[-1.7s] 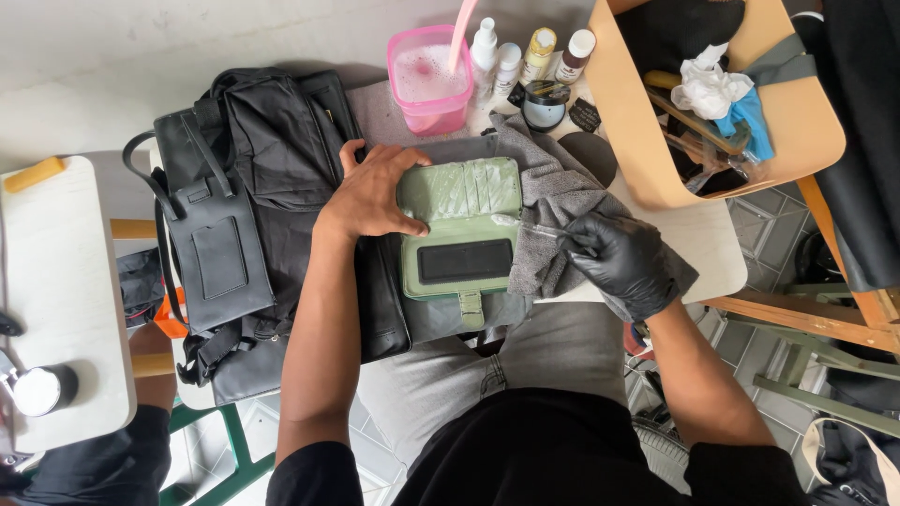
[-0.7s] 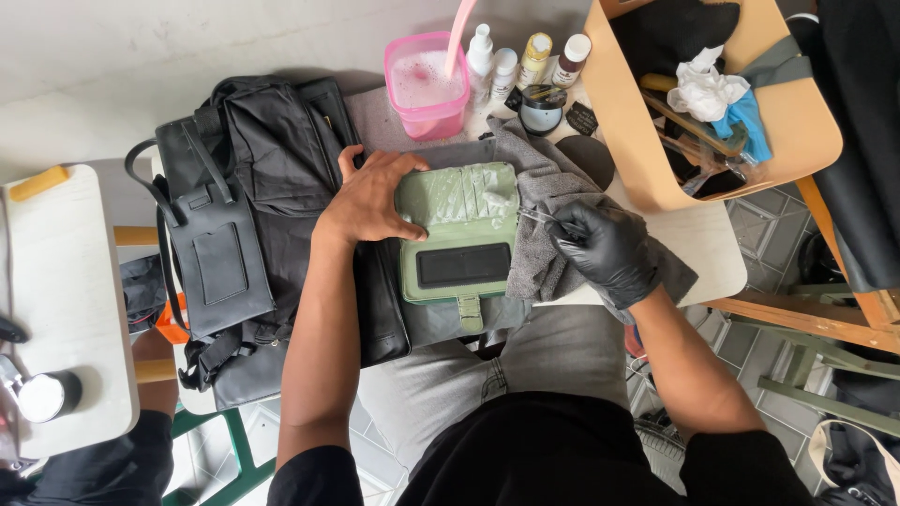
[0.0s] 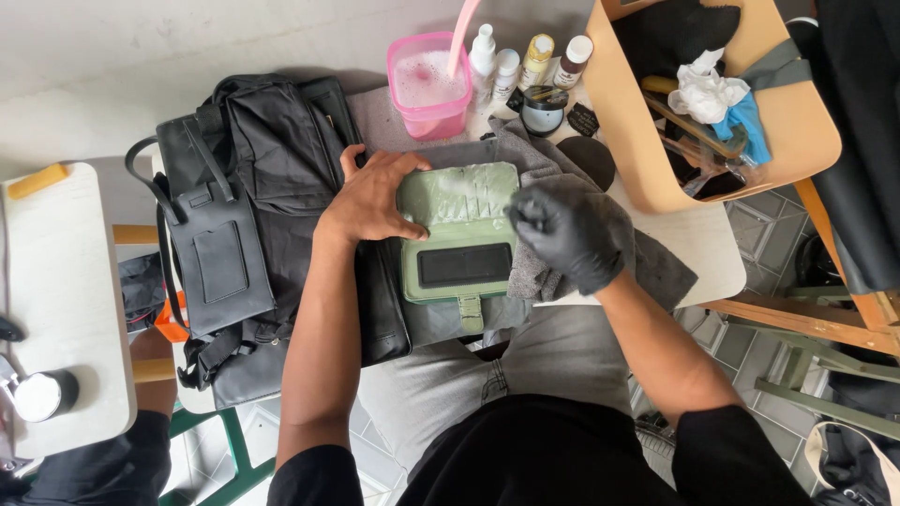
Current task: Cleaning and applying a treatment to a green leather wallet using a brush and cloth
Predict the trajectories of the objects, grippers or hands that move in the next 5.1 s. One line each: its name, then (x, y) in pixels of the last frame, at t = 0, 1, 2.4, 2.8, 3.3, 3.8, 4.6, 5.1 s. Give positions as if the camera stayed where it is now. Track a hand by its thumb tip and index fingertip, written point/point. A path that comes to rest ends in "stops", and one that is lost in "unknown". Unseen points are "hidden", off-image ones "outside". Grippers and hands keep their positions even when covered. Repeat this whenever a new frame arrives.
small clear toothbrush: (499, 204) (545, 259) hidden hidden hidden hidden hidden hidden
gray microfiber towel: (546, 183) (546, 183) (695, 355) (805, 350) (573, 264) (601, 289) (544, 280) (537, 271)
left hand: (423, 242)/(427, 173) (424, 240)/(414, 181) (630, 342)/(603, 315) (606, 332)/(610, 314) (502, 311)/(466, 259) (504, 327)/(474, 255) (413, 263)/(386, 189) (420, 260)/(381, 172)
right hand: (516, 220)/(512, 206) (589, 248)/(575, 245) (725, 361)/(721, 355) (642, 322)/(628, 290) (431, 238)/(443, 225) (559, 232)/(544, 228) (429, 249)/(422, 235) (422, 236)/(424, 235)

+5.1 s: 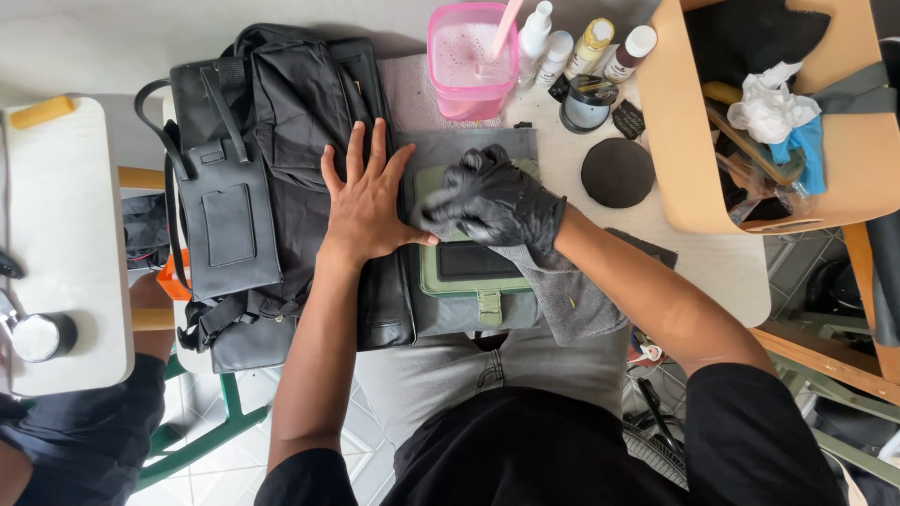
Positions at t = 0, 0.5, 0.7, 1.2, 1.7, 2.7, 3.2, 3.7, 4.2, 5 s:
gray microfiber towel: (565, 285) (561, 282) (564, 283) (570, 275) (568, 274) (570, 283) (590, 237) (580, 269) (570, 266) (579, 255)
left hand: (439, 249)/(409, 150) (440, 249)/(407, 143) (439, 249)/(413, 144) (441, 243)/(421, 149) (442, 229)/(435, 162) (443, 230)/(437, 161) (453, 223)/(445, 161) (484, 227)/(492, 164) (485, 229)/(492, 169) (470, 226)/(476, 153)
right hand: (445, 226)/(446, 224) (435, 194)/(438, 167) (452, 220)/(440, 204) (517, 163)/(515, 142) (485, 178)/(482, 164) (462, 203)/(451, 187) (533, 165)/(520, 158) (527, 223)/(507, 202) (530, 196)/(524, 173) (565, 176)/(566, 158)

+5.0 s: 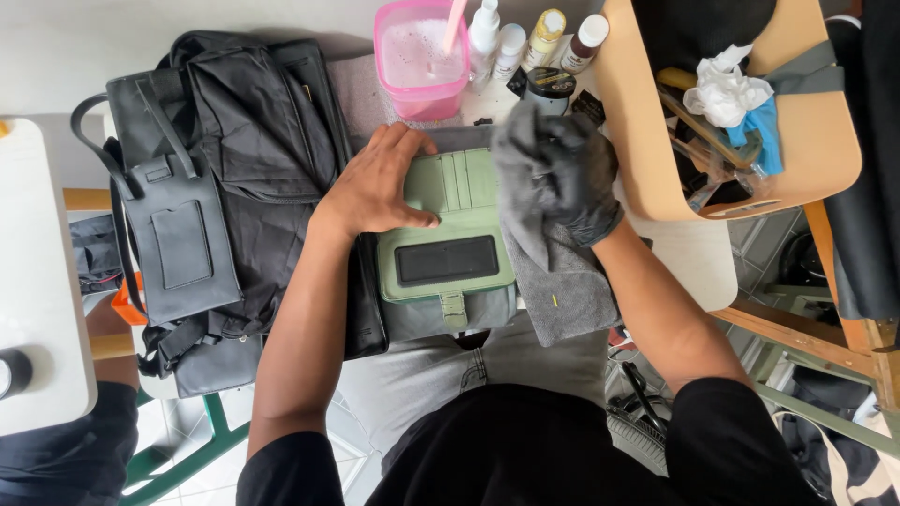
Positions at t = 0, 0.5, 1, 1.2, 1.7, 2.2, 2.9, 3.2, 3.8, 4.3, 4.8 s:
green leather wallet: (444, 225) (446, 229) (444, 240) (447, 240) (448, 246) (442, 243) (450, 236) (450, 229) (448, 235) (450, 239) (453, 232)
gray microfiber towel: (546, 250) (531, 249) (529, 252) (529, 254) (539, 274) (560, 287) (544, 289) (537, 280) (548, 279) (551, 287) (560, 256)
left hand: (433, 229)/(433, 154) (441, 231)/(449, 170) (450, 235)/(437, 193) (448, 235)/(431, 196) (456, 240)/(428, 195) (468, 225)/(450, 169) (464, 220)/(456, 138) (457, 212)/(444, 159) (477, 230)/(453, 175) (469, 231)/(454, 172) (456, 221)/(451, 163)
right hand: (526, 172)/(527, 153) (492, 194)/(473, 171) (488, 185)/(480, 160) (491, 188)/(484, 166) (460, 239)/(470, 210) (415, 253)/(426, 219) (450, 179)/(464, 182) (458, 181)/(464, 172) (458, 211)/(467, 176) (463, 239)/(468, 190) (502, 217)/(512, 204)

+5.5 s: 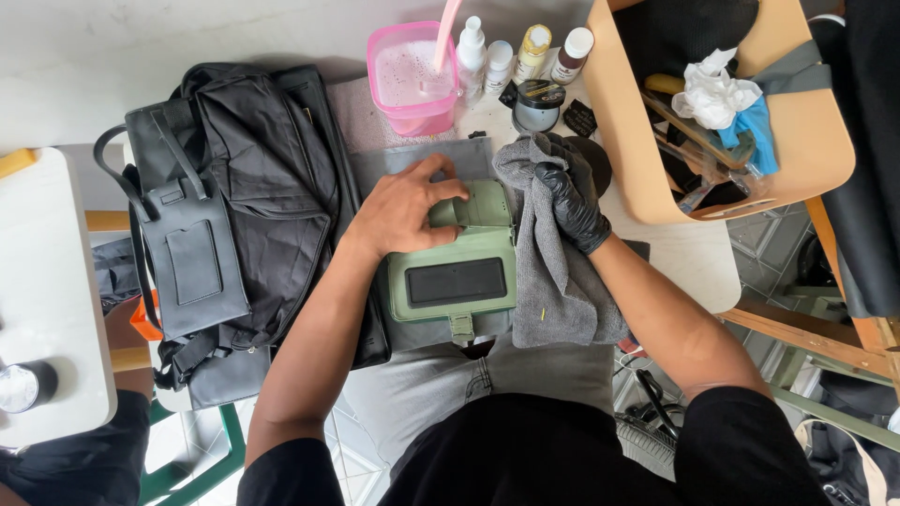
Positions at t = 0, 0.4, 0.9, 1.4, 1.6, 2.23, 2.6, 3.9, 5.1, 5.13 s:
gray microfiber towel: (553, 261) (550, 263) (552, 287) (549, 286) (547, 290) (550, 266) (547, 258) (551, 281) (554, 270) (556, 267)
left hand: (455, 235)/(465, 202) (457, 238)/(455, 207) (461, 244)/(461, 196) (461, 243)/(470, 174) (466, 241)/(470, 174) (465, 242)/(474, 182) (459, 236)/(468, 193) (474, 237)/(469, 183) (461, 221)/(435, 168) (459, 219)/(434, 167)
right hand: (506, 206)/(508, 195) (515, 198)/(515, 188) (468, 266)/(480, 229) (482, 276)/(451, 217) (471, 267)/(444, 216) (494, 201)/(475, 179) (510, 164)/(507, 146) (475, 224)/(477, 210) (518, 205)/(517, 172) (519, 198)/(525, 163)

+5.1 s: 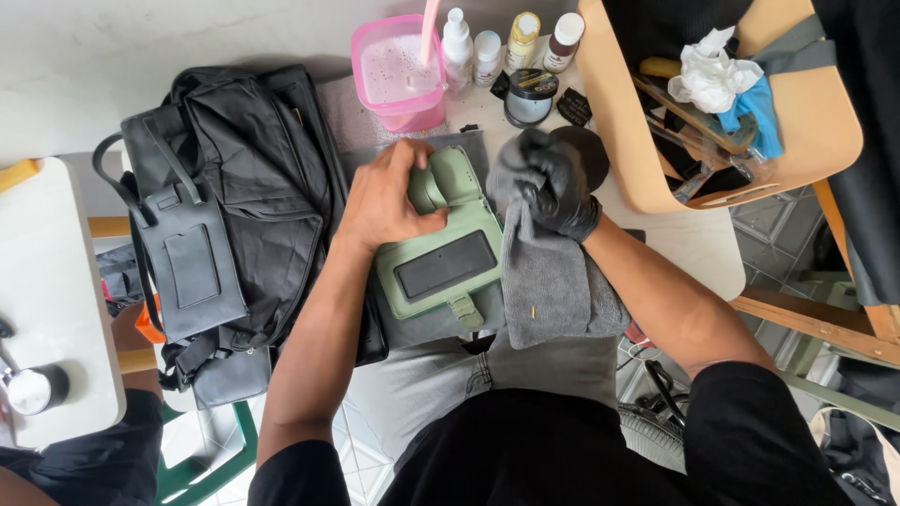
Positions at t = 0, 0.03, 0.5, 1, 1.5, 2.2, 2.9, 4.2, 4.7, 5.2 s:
green leather wallet: (436, 232) (437, 229) (435, 229) (435, 230) (433, 235) (433, 235) (419, 191) (430, 181) stops
gray microfiber towel: (548, 264) (549, 261) (544, 239) (508, 231) (493, 283) stops
left hand: (449, 218)/(420, 165) (447, 216)/(419, 164) (434, 205)/(427, 143) (422, 189)/(427, 160) (402, 181)/(417, 151) (401, 181)/(416, 143) (401, 180)/(411, 145) (390, 163)/(392, 143) (391, 171)/(388, 149) (388, 168)/(384, 151)
right hand: (509, 200)/(507, 166) (509, 193)/(514, 157) (550, 152)/(629, 120) (460, 249)/(479, 194) (428, 213)/(421, 181) (437, 283)/(432, 178) (442, 212)/(425, 188) (455, 157)/(468, 97) (447, 171)/(481, 93) (449, 190)/(481, 105)

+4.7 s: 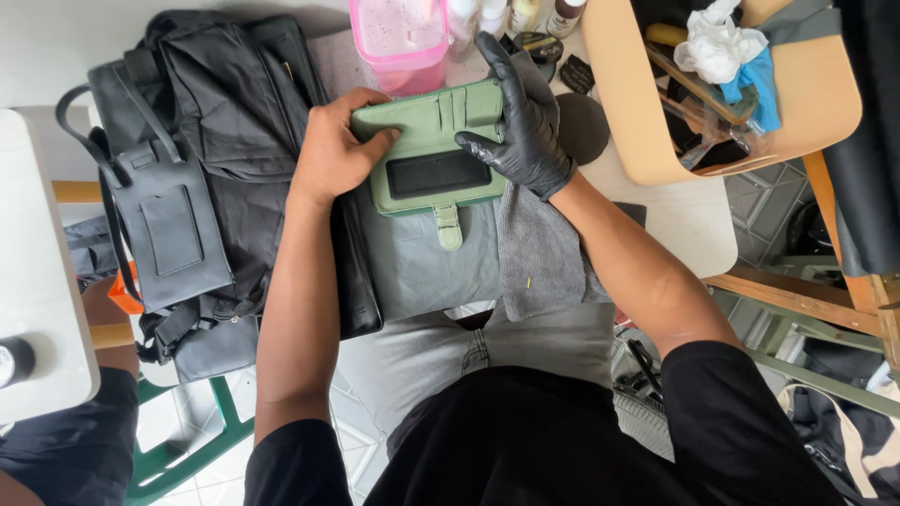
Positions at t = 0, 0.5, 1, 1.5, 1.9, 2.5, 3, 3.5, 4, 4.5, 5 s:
blue-gray mat cloth: (437, 259) (437, 259) (437, 259) (429, 256) (425, 258) (426, 258) (423, 260) (420, 264) (418, 265) (424, 275) (424, 275)
left hand: (392, 133)/(389, 110) (389, 130)/(385, 112) (391, 131)/(389, 112) (393, 135)/(388, 117) (393, 134)/(390, 117) (389, 135)/(389, 111) (392, 139)/(392, 115) (395, 141)/(391, 122) (395, 141)/(390, 122) (389, 142)/(385, 129) (394, 157)/(401, 127)
right hand: (451, 135)/(491, 49) (454, 154)/(493, 61) (496, 281)/(466, 262) (487, 235)/(480, 231) (488, 233)/(478, 232) (488, 240)/(486, 231) (488, 240)/(488, 231) (489, 237)/(478, 235) (476, 232)/(471, 231) (479, 213)/(478, 210) (470, 182)/(477, 169)

